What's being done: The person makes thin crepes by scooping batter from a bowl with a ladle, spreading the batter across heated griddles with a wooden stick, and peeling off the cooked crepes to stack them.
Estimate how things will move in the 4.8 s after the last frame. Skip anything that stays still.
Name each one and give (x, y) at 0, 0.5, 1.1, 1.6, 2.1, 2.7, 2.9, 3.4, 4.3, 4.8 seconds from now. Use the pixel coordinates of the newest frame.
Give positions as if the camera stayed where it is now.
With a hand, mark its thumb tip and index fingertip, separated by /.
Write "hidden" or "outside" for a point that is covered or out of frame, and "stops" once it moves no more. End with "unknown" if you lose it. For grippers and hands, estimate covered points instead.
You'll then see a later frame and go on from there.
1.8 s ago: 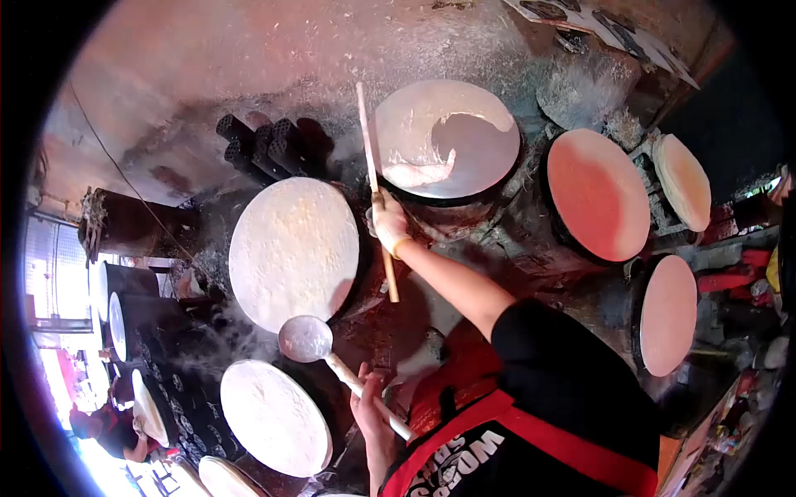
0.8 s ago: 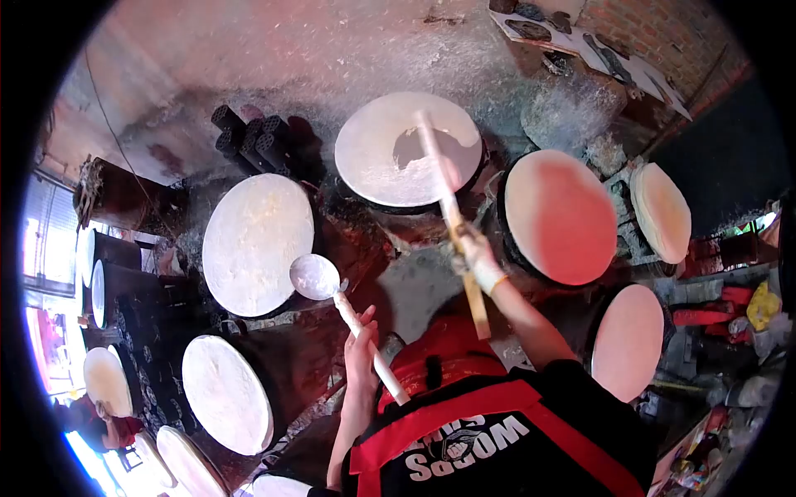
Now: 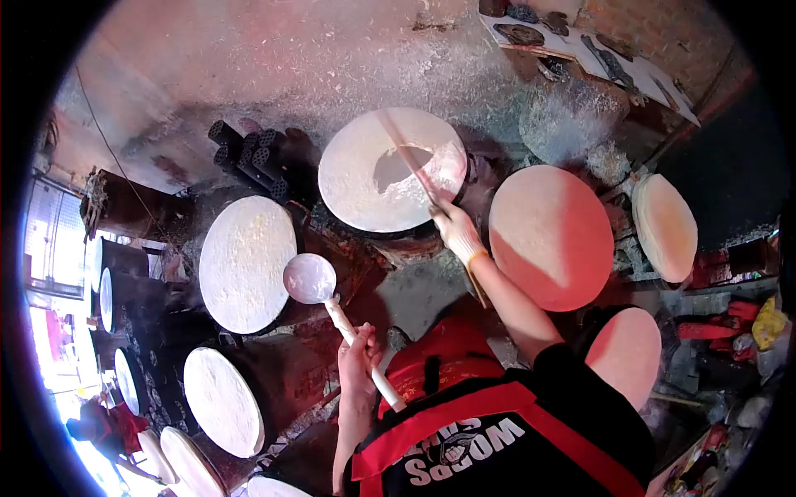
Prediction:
metal ladle with white handle: (336, 313) (332, 307) (340, 310) (331, 260) (326, 238) (334, 366) (338, 393) (302, 462) outside outside
long flat wooden stick: (435, 205) (449, 226) (413, 235) (440, 246) (437, 253) (427, 252) (484, 218) (271, 355) (165, 467) (132, 452)
thin round crepe: (224, 401) (224, 401) (224, 401) (224, 401) (224, 401) (224, 401) (224, 401) (224, 401) (175, 462) (173, 485)
left hand: (366, 326)/(369, 327) (343, 323)/(349, 320) (349, 324)/(355, 321) (341, 267)/(343, 273) (335, 235)/(339, 238) (340, 368)/(343, 369) (340, 398)/(344, 395) (307, 464)/(308, 458) outside outside
right hand: (438, 208)/(441, 199) (436, 225)/(442, 212) (423, 244)/(420, 229) (463, 280)/(462, 263) (434, 265)/(433, 250) (456, 266)/(451, 247) (485, 236)/(485, 226) (300, 369)/(303, 361) (157, 459)/(156, 455) (140, 463)/(143, 457)

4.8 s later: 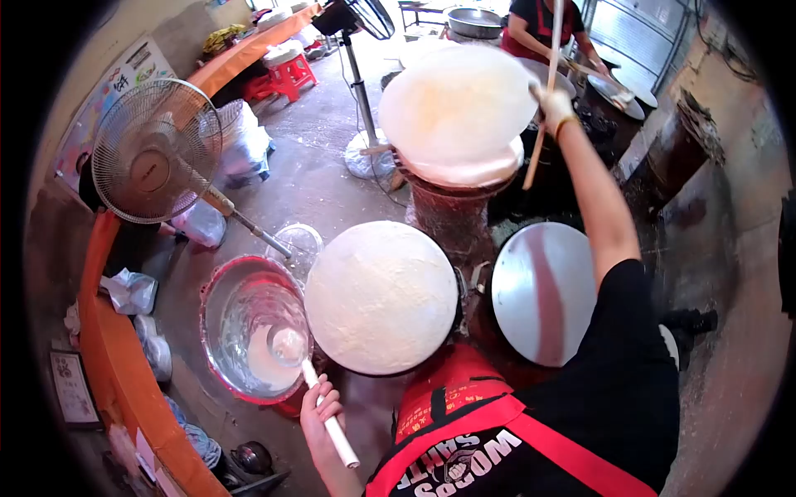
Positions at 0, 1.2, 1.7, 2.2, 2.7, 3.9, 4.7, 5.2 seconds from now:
metal ladle with white handle: (311, 379) (254, 380) (251, 374) (239, 366) (258, 344) (124, 388) (216, 406) (531, 334)
long flat wooden stick: (550, 87) (267, 304) (264, 350) (285, 352) (296, 359) (204, 376) (313, 391) (566, 379)
thin round crepe: (458, 102) (459, 138) stops
left hand: (314, 385)/(322, 376) (255, 376)/(254, 379) (254, 375)/(259, 379) (238, 355)/(235, 351) (254, 348)/(250, 340) (130, 389)/(133, 384) (216, 409)/(216, 415) (527, 352)/(520, 344)
right hand: (528, 85)/(534, 98) (266, 304)/(272, 305) (276, 344)/(270, 343) (291, 362)/(298, 356) (301, 374)/(308, 370) (234, 392)/(217, 373) (355, 441)/(352, 421) (569, 432)/(581, 412)

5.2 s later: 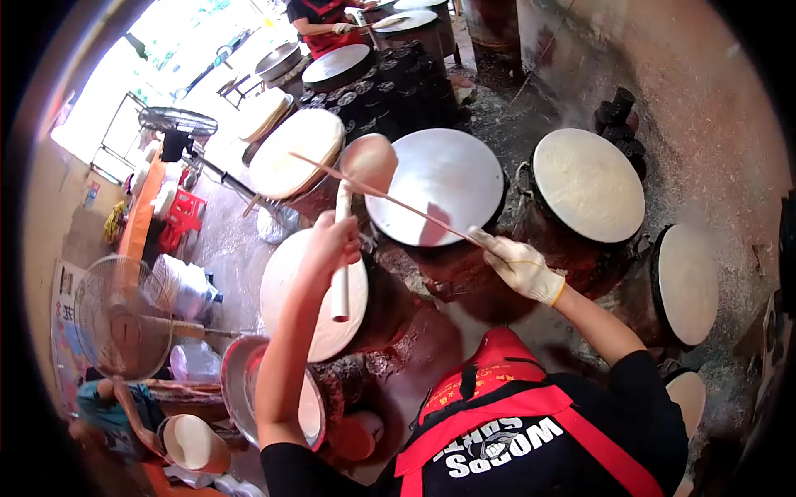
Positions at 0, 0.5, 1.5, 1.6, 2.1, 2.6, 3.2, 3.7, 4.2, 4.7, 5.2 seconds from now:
metal ladle with white handle: (346, 209) (463, 175) (354, 280) (352, 286) (359, 304) (388, 294) (414, 307) (416, 320) (412, 299) (366, 338) (342, 398)
long flat wooden stick: (429, 219) (518, 201) (446, 183) (451, 184) (445, 197) (456, 188) (466, 186) (464, 182) (502, 189) (485, 251) (397, 272)
left hand: (354, 221)/(350, 222) (467, 180)/(459, 178) (382, 285)/(382, 296) (381, 294)/(380, 301) (386, 307)/(384, 316) (421, 294)/(421, 294) (438, 300)/(443, 309) (438, 311)/(446, 313) (435, 298)/(441, 304) (389, 348)/(395, 345) (367, 408)/(367, 394)
right hand: (492, 259)/(479, 233) (529, 226)/(526, 205) (445, 184)/(446, 177) (454, 189)/(452, 181) (448, 200)/(445, 197) (462, 193)/(456, 189) (474, 182)/(467, 187) (485, 175)/(468, 178) (527, 189)/(515, 190) (490, 274)/(478, 269) (396, 271)/(394, 267)

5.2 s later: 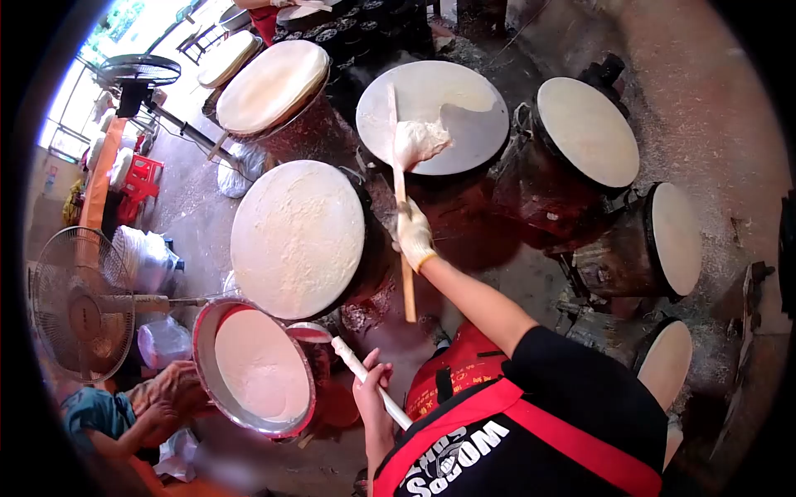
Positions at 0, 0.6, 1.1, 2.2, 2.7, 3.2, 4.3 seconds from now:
metal ladle with white handle: (348, 358) (400, 312) (451, 255) (463, 215) (444, 165) (449, 149) (588, 265)
long flat wooden stick: (402, 203) (458, 205) (513, 169) (507, 147) (534, 149) (548, 151) (623, 346)
left hand: (380, 367)/(376, 350) (434, 325)/(421, 306) (483, 261)/(472, 252) (477, 229)/(475, 223) (456, 173)/(456, 178) (455, 160)/(459, 163) (582, 272)/(581, 274)
right hand: (401, 201)/(397, 198) (464, 209)/(456, 198) (528, 178)/(514, 166) (514, 155)/(509, 145) (543, 171)/(536, 160) (537, 144)/(528, 136) (602, 376)/(602, 376)

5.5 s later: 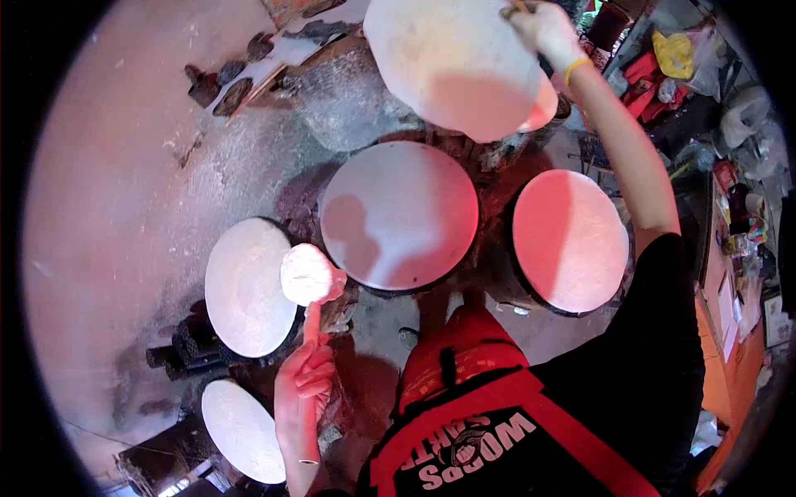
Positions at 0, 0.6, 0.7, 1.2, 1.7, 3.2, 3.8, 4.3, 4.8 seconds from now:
metal ladle with white handle: (311, 329) (388, 178) (406, 155) (435, 190) (390, 179) (371, 368) (393, 387) (411, 398) (368, 382)
long flat wooden stick: (520, 10) (558, 112) (558, 115) (516, 176) (484, 229) (460, 213) (446, 211) (458, 229) (478, 295)
thin round crepe: (450, 62) (497, 92) stops
left hand: (305, 343)/(321, 337) (369, 200)/(401, 183) (392, 173)/(419, 162) (439, 194)/(432, 195) (392, 203)/(387, 195) (388, 364)/(398, 369) (402, 384)/(416, 392) (418, 394)/(436, 397) (377, 384)/(390, 392)
right hand: (506, 19)/(512, 20) (548, 110)/(544, 117) (550, 112)/(544, 119) (525, 188)/(514, 192) (490, 273)/(491, 243) (458, 219)/(451, 212) (451, 215)/(439, 208) (478, 229)/(460, 226) (523, 316)/(511, 307)

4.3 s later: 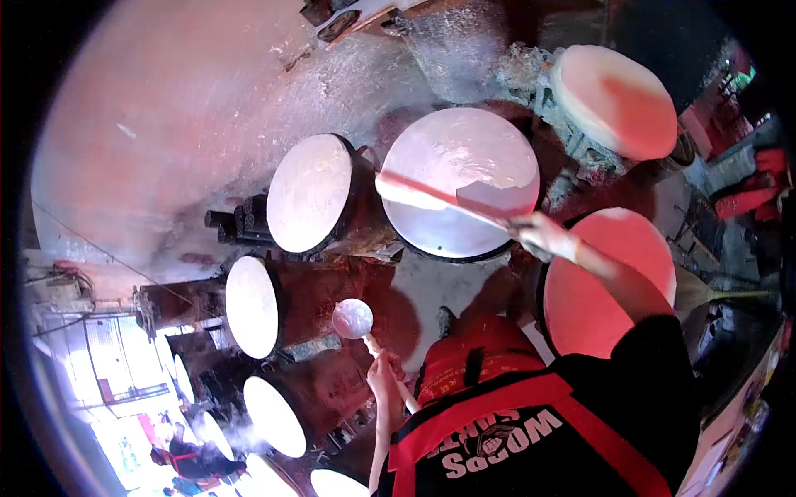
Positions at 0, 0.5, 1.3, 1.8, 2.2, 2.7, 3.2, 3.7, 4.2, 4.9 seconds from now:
metal ladle with white handle: (373, 348) (350, 315) (304, 356) (326, 350) (355, 344) (379, 334) (385, 325) (393, 302) (404, 265) (351, 336)
long flat wooden stick: (498, 224) (486, 295) (398, 263) (408, 284) (453, 288) (489, 233) (521, 266) (502, 286) (463, 297) (430, 330)
left hand: (381, 348)/(394, 360) (356, 321)/(363, 333) (309, 364)/(321, 373) (332, 357)/(342, 365) (362, 351)/(375, 353) (376, 345)/(391, 342) (392, 340)/(393, 340) (399, 313)/(401, 314) (416, 271)/(416, 268) (355, 344)/(353, 347)
right hand: (516, 232)/(503, 221) (514, 339)/(511, 323) (395, 265)/(395, 258) (408, 292)/(409, 289) (462, 295)/(458, 289) (492, 238)/(496, 223) (502, 276)/(506, 260) (505, 300)/(507, 283) (472, 316)/(471, 301) (448, 364)/(456, 345)

